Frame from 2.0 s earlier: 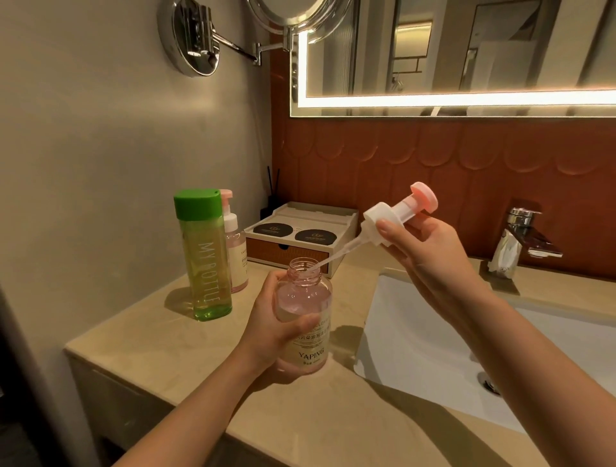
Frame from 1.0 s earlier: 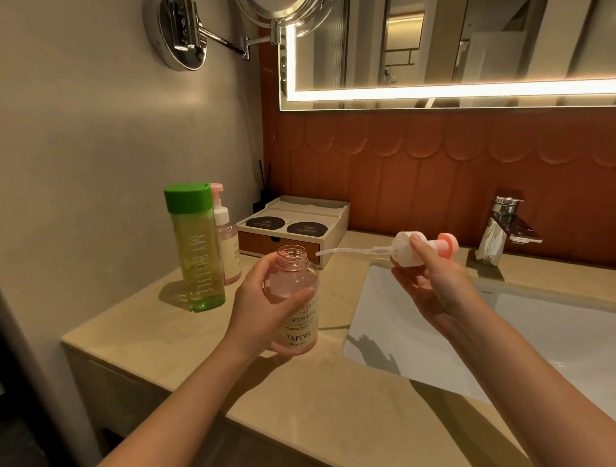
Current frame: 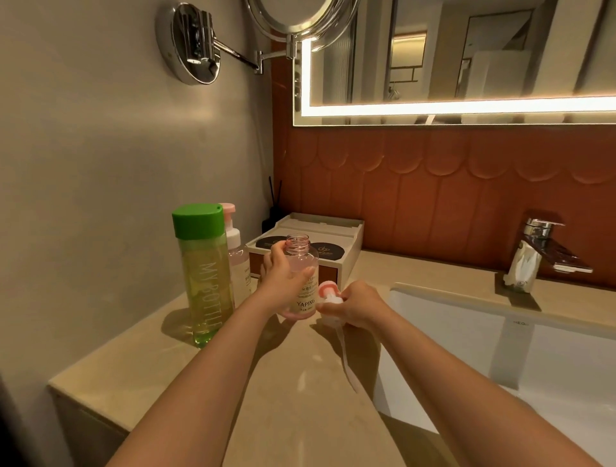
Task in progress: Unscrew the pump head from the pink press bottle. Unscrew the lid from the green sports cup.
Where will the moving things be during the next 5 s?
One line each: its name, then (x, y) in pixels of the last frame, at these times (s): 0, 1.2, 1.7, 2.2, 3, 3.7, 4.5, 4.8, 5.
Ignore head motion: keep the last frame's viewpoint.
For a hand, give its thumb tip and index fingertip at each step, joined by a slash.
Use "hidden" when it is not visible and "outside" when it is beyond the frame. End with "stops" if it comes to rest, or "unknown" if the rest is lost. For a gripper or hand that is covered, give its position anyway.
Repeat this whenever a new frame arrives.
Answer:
pink and white pump head: (332, 310) (340, 324) stops
green sports bottle: (208, 286) (210, 291) (234, 350) (297, 383) (311, 396) (314, 396) (318, 406) stops
green bottle lid: (198, 221) (200, 221) (226, 256) (296, 285) (309, 287) (312, 285) (318, 281) stops
left hand: (311, 268)/(288, 235) (236, 259)/(189, 241) (267, 323)/(243, 283) (349, 361)/(303, 290) (359, 367)/(316, 297) (363, 369)/(327, 299) (376, 397)/(325, 312) (369, 389)/(326, 301) (370, 369)/(325, 304)
right hand: (314, 303)/(332, 298) (293, 275)/(300, 261) (242, 241)/(282, 249) (229, 264)/(304, 254) (242, 258)/(302, 252) (277, 298)/(253, 249) (278, 296)/(255, 210) (259, 286)/(285, 251) (293, 298)/(260, 237)

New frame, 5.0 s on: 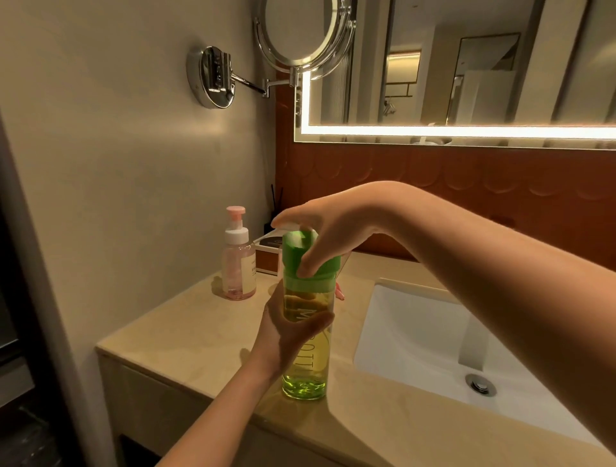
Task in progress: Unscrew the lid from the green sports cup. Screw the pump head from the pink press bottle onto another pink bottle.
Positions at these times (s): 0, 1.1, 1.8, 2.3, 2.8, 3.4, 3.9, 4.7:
green sports bottle: (307, 335) (297, 325) (253, 287) (265, 263) (252, 258) stops
green bottle lid: (310, 254) (330, 217) (336, 320) (321, 322) (318, 330) stops
pink translucent soap bottle: (239, 271) (239, 271) (239, 271) (239, 271) (234, 264) (211, 279) (213, 334) (227, 341)
pink and white pump head: (236, 232) (236, 232) (236, 232) (236, 232) (235, 228) (211, 242) (225, 277) (238, 279)
left hand: (344, 313)/(316, 279) (326, 324)/(307, 283) (277, 272)/(248, 249) (280, 248)/(248, 240) (244, 224)/(219, 215) (233, 248)/(224, 237) (247, 293)/(251, 264) (262, 341)/(261, 293)
right hand: (293, 269)/(270, 229) (311, 246)/(308, 197) (321, 327)/(333, 288) (301, 334)/(322, 291) (311, 259)/(316, 250) (292, 262)/(290, 251) (270, 274)/(272, 258) (221, 282)/(254, 282)

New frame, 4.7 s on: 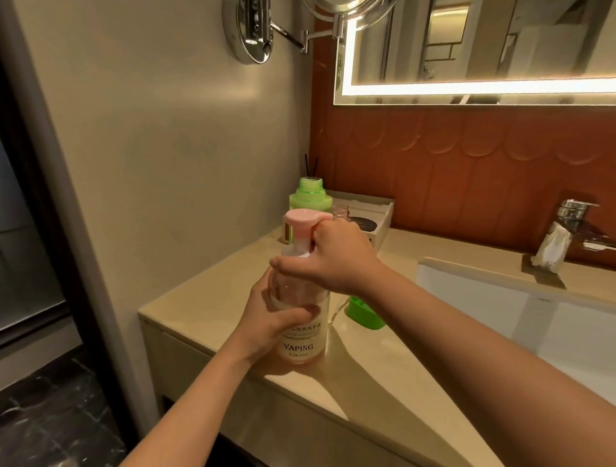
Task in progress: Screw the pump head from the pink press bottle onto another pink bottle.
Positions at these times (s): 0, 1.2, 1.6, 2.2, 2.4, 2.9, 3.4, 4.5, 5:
pink translucent soap bottle: (299, 323) (326, 354) (336, 360) (335, 360) (334, 357) (336, 358) (340, 357) (355, 347) (362, 347)
pink and white pump head: (301, 248) (326, 276) (331, 276) (328, 276) (329, 276) (333, 275) (341, 261) (427, 219) (447, 230)
left hand: (311, 319)/(306, 266) (333, 341)/(320, 288) (346, 329)/(323, 284) (345, 336)/(322, 281) (343, 349)/(318, 291) (335, 344)/(321, 291) (353, 337)/(325, 280) (354, 339)/(324, 279) (354, 343)/(324, 279)
right hand: (267, 253)/(300, 254) (300, 283)/(299, 259) (286, 294)/(313, 240) (276, 299)/(307, 245) (292, 291)/(300, 257) (293, 292)/(311, 258) (325, 278)/(314, 240) (419, 223)/(401, 212) (437, 223)/(429, 223)

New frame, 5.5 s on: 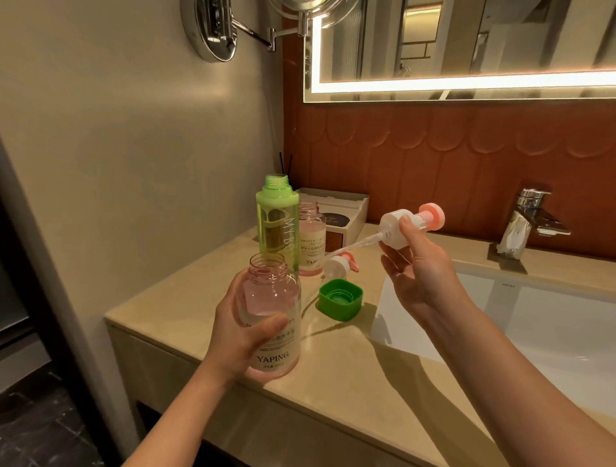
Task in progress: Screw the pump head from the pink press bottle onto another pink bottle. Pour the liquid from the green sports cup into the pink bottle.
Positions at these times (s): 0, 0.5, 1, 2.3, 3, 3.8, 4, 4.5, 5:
green sports bottle: (278, 229) (278, 229) (278, 229) (229, 229) (283, 200) (590, 326) outside outside (610, 356)
pink translucent soap bottle: (270, 318) (219, 298) (219, 300) (219, 291) (221, 293) (394, 327) (420, 345) (439, 345) (436, 344)
pink and white pump head: (398, 228) (324, 246) (298, 278) (304, 285) stops
left hand: (294, 322)/(273, 272) (235, 305)/(222, 258) (233, 304)/(224, 260) (235, 294)/(224, 252) (239, 298)/(225, 255) (437, 332)/(386, 262) (465, 353)/(416, 288) (483, 361)/(432, 290) (474, 358)/(435, 293)
right hand: (397, 221)/(401, 229) (301, 244)/(326, 246) (278, 269)/(310, 267) (236, 220)/(261, 198) (295, 186)/(317, 164) (491, 301)/(503, 255) (499, 315)/(526, 267) (495, 326)/(520, 270) (485, 338)/(491, 275)

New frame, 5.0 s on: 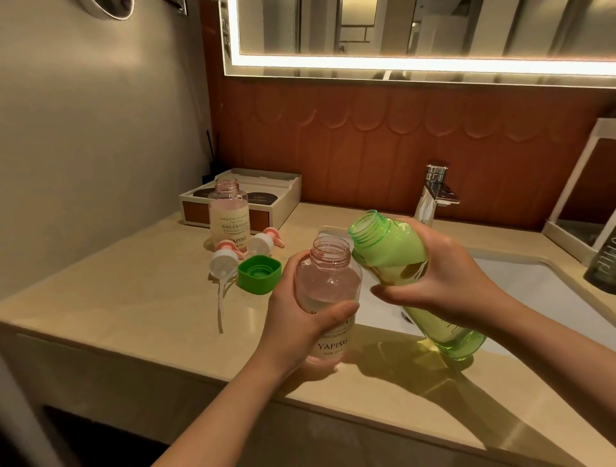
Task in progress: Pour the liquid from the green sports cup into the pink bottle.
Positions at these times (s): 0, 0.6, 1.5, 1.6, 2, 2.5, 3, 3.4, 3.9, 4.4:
green sports bottle: (416, 285) (422, 278) (431, 263) (431, 263) (432, 261) (433, 258) (431, 254) stops
right hand: (368, 292)/(372, 236) (375, 295)/(366, 226) (382, 290)/(374, 227) (381, 290)/(372, 225) (385, 290)/(372, 222) (383, 288)/(372, 220) (380, 287)/(369, 215) (381, 284)/(369, 212) (379, 286)/(365, 209) (382, 284)/(367, 202)

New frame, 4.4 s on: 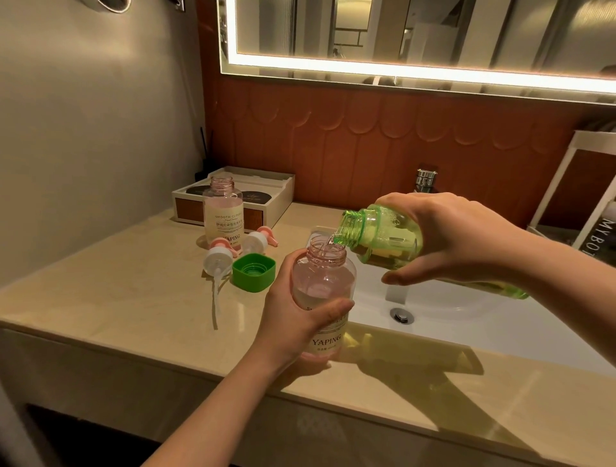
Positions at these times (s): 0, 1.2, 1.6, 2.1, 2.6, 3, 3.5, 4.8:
green sports bottle: (424, 251) (426, 246) (428, 244) (428, 241) (428, 238) (427, 238) (426, 237) (420, 254)

